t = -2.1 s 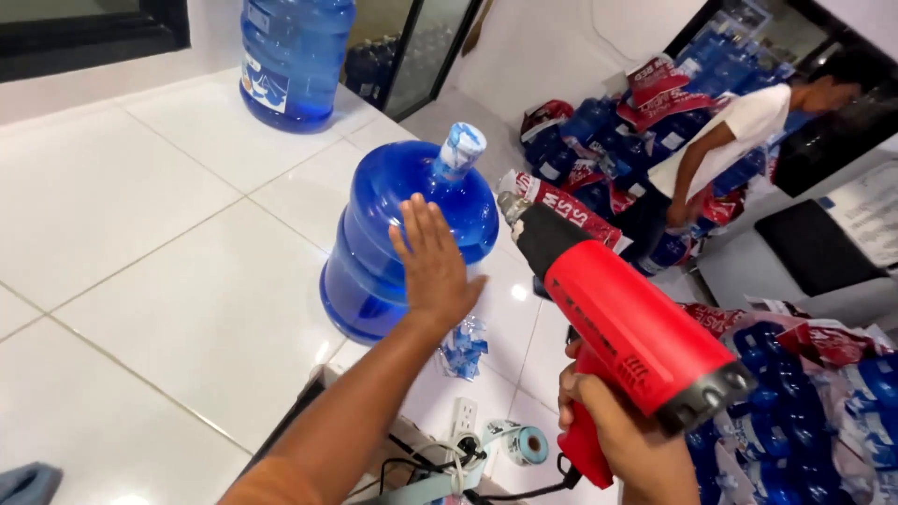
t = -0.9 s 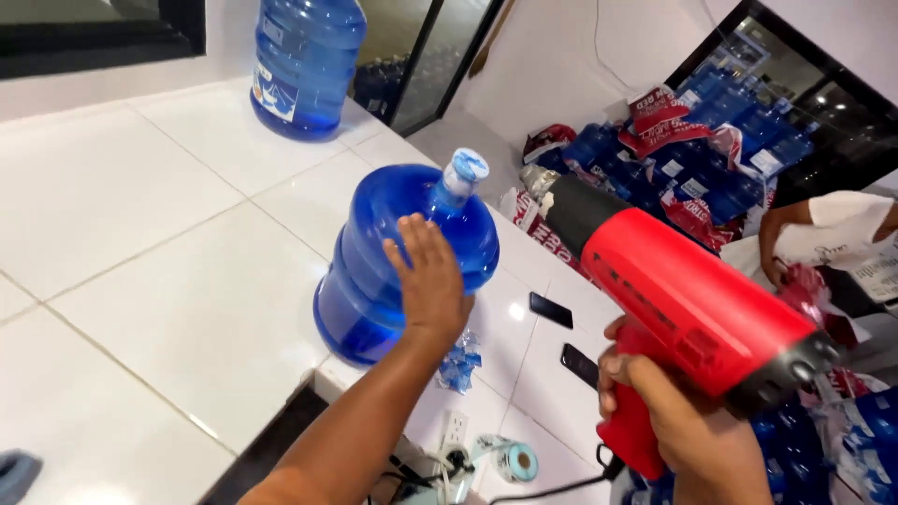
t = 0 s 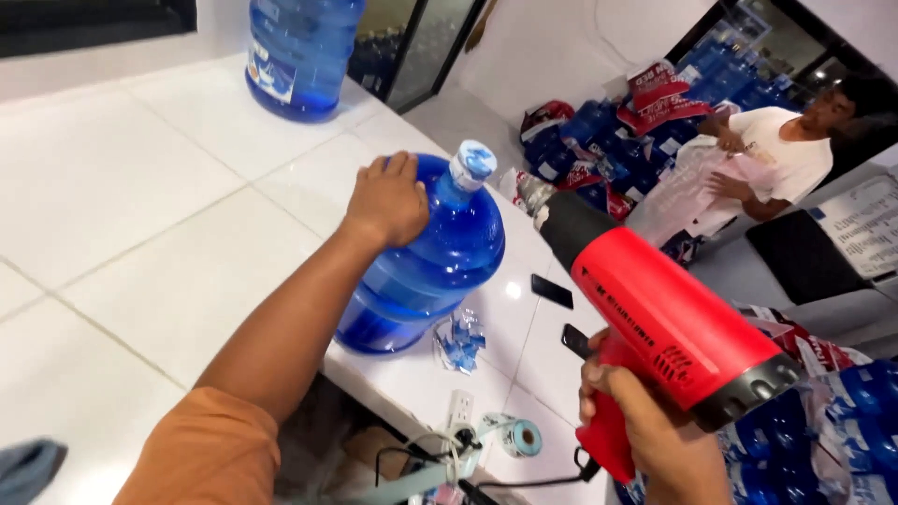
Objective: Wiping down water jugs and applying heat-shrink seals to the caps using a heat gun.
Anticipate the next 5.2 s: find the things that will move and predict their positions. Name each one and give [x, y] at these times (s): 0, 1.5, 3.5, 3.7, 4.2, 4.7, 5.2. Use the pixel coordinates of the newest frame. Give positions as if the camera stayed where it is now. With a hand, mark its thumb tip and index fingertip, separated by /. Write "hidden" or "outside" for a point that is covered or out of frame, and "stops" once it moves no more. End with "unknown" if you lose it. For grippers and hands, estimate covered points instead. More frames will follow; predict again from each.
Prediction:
blue water jug: [418, 252] [392, 224] [459, 193] [461, 192] [445, 195] [471, 240] [471, 240]
red heat gun: [652, 323] [506, 313] [624, 375] [614, 368] [615, 367] [632, 357] [632, 357]
left hand: [421, 179]/[411, 151] [434, 288]/[402, 224] [396, 164]/[398, 150] [440, 153]/[424, 120] [451, 155]/[424, 140] unknown
right hand: [595, 367]/[592, 348] [500, 431]/[512, 408] [581, 418]/[600, 418] [575, 413]/[593, 414] [567, 416]/[589, 426] [595, 471]/[600, 472] [495, 418]/[490, 430]

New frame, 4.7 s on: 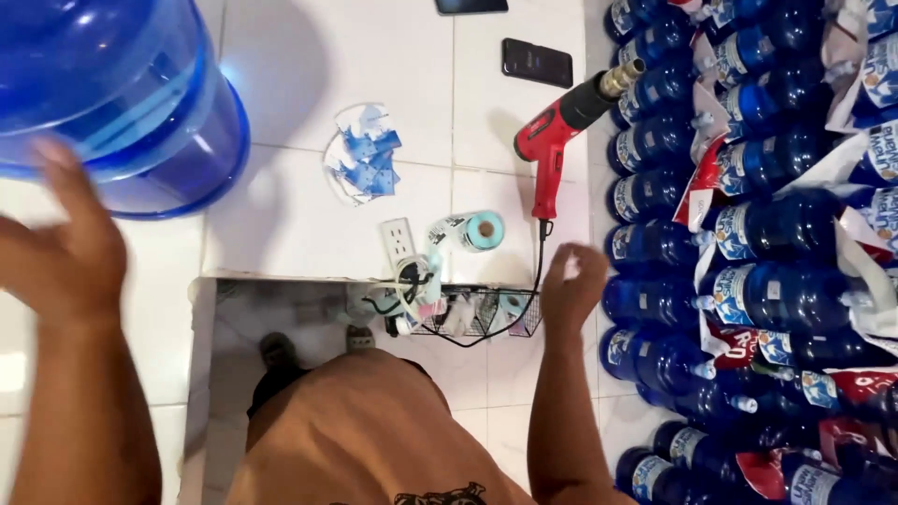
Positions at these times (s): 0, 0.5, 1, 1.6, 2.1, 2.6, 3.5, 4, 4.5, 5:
blue water jug: [112, 98] [112, 98] [112, 98] [112, 98] [112, 98] [112, 98] outside outside outside outside
teal sticker roll: [481, 231] [475, 230] [488, 219] [485, 213] [481, 240] [481, 240] hidden hidden hidden hidden
round white sticker: hidden hidden [472, 221] [477, 212] [474, 192] outside outside outside outside outside
right hand: [561, 248]/[568, 247] [434, 242]/[437, 251] [476, 234]/[484, 237] [478, 233]/[476, 221] [502, 191]/[501, 179] outside outside outside unknown

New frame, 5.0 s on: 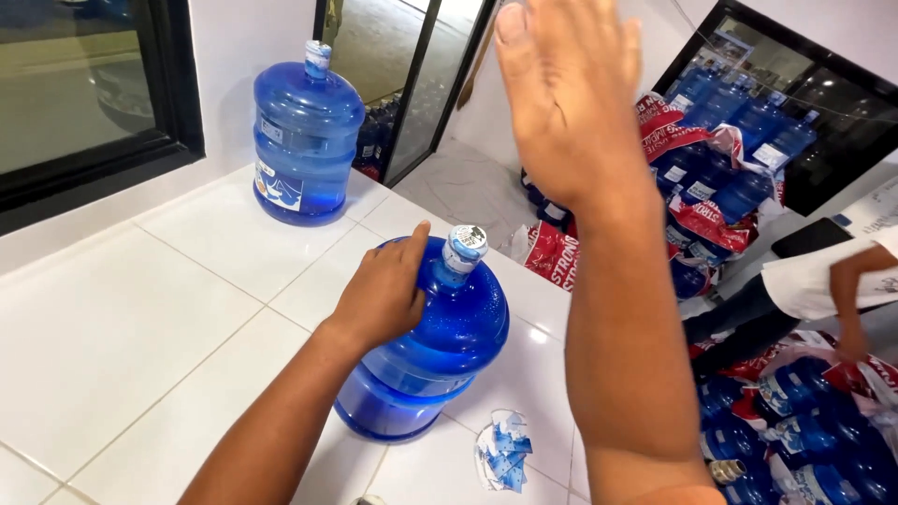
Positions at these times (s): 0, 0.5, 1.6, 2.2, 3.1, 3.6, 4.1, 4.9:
blue water jug: [425, 337] [424, 341] [422, 304] [425, 256] [405, 159] [405, 150] [373, 186] [373, 186]
round white sticker: [470, 237] [475, 241] [476, 212] [481, 179] [432, 90] [432, 82] hidden hidden
left hand: [414, 287]/[424, 221] [440, 285]/[455, 230] [437, 395]/[387, 333] [421, 323]/[361, 271] [397, 214]/[355, 189] [360, 382]/[361, 365] outside unknown
right hand: [505, 46]/outside [542, 217]/[516, 230] [494, 277]/[501, 277] [463, 246]/[502, 243] [407, 147]/[461, 145] [409, 140]/[459, 137] [282, 379]/[289, 353] outside

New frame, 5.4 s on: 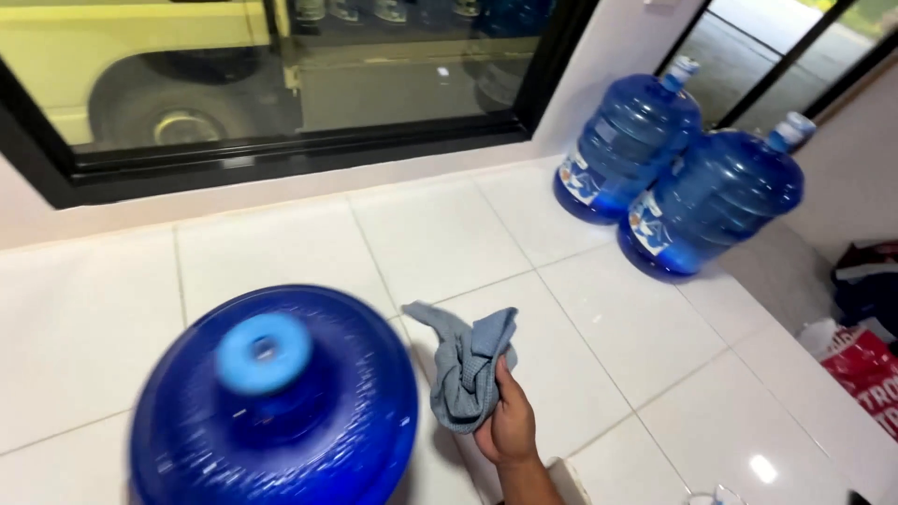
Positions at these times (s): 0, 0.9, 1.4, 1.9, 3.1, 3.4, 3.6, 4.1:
blue water jug: [274, 407] [500, 360] [475, 369] [488, 359] [546, 434] [506, 366] [508, 343] [475, 332]
grey-blue cloth: [466, 362] [460, 279] [522, 252] [592, 307] [503, 303] [486, 304] [492, 343] [532, 258]
left hand: [268, 291]/[307, 295] [365, 344]/[372, 319] [265, 382]/[305, 365] [210, 411]/[262, 393] [544, 308]/[472, 262] [556, 368]/[537, 312] [550, 398]/[517, 331] [593, 242]/[570, 259]
right hand: [501, 359]/[471, 336] [404, 351]/[411, 311] [506, 277]/[530, 241] [611, 256]/[610, 281] [625, 310]/[610, 271] [585, 380]/[571, 381] [586, 462]/[576, 403] [694, 407]/[656, 385]

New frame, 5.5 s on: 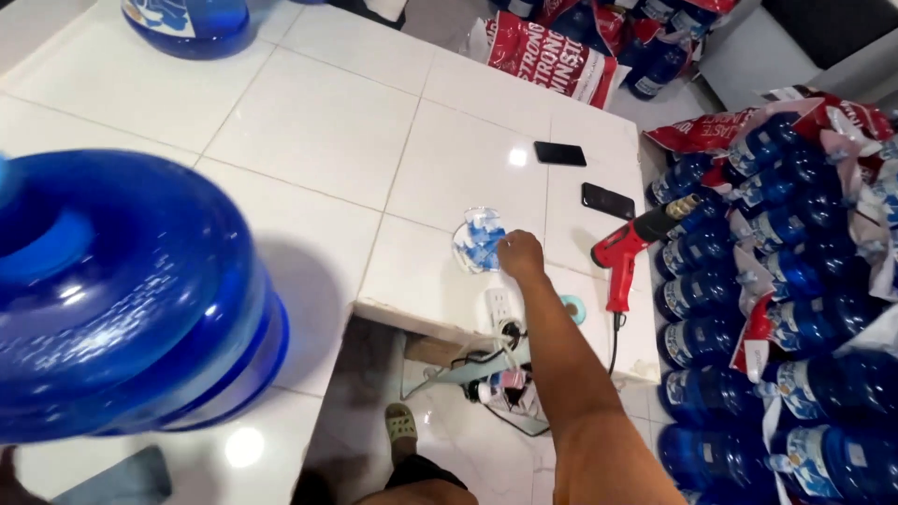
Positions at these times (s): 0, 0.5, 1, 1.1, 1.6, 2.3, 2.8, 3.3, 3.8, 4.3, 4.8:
blue and white shrink seal: hidden [491, 228] [496, 225] [497, 229] [496, 214] [441, 207] outside outside outside outside outside
right hand: [499, 245]/[502, 242] [491, 232]/[504, 228] [503, 231]/[512, 223] [502, 225]/[510, 218] [512, 213]/[511, 218] [472, 191]/[458, 202] outside [15, 47]/[36, 44] [4, 15]/[39, 25] [3, 45]/[81, 74] outside/[19, 107]

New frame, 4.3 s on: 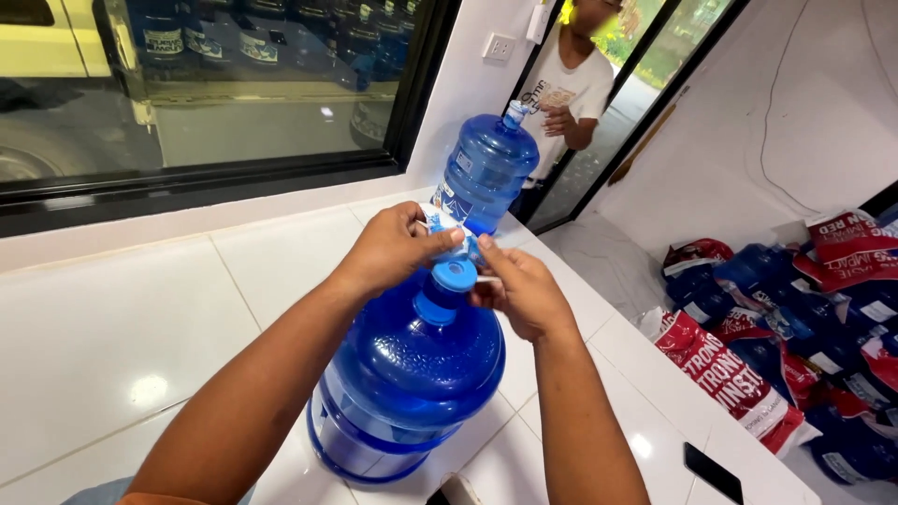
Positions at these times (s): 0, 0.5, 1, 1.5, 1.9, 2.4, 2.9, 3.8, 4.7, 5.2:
blue and white shrink seal: [452, 236] [452, 230] [456, 233] [449, 232] [453, 241] [459, 235] [462, 249] [448, 272] hidden hidden
left hand: [457, 235]/[437, 230] [457, 248]/[440, 239] [455, 233]/[436, 238] [452, 242]/[437, 233] [458, 244]/[436, 238] [452, 234]/[438, 244] [454, 270]/[444, 251] [453, 306]/[429, 229] unknown
right hand: [475, 240]/[476, 255] [465, 246]/[462, 262] [468, 242]/[476, 276] [476, 235]/[469, 263] [487, 236]/[500, 238] [465, 275]/[464, 260] [474, 269]/[474, 259] [443, 295]/[448, 271] outside outside

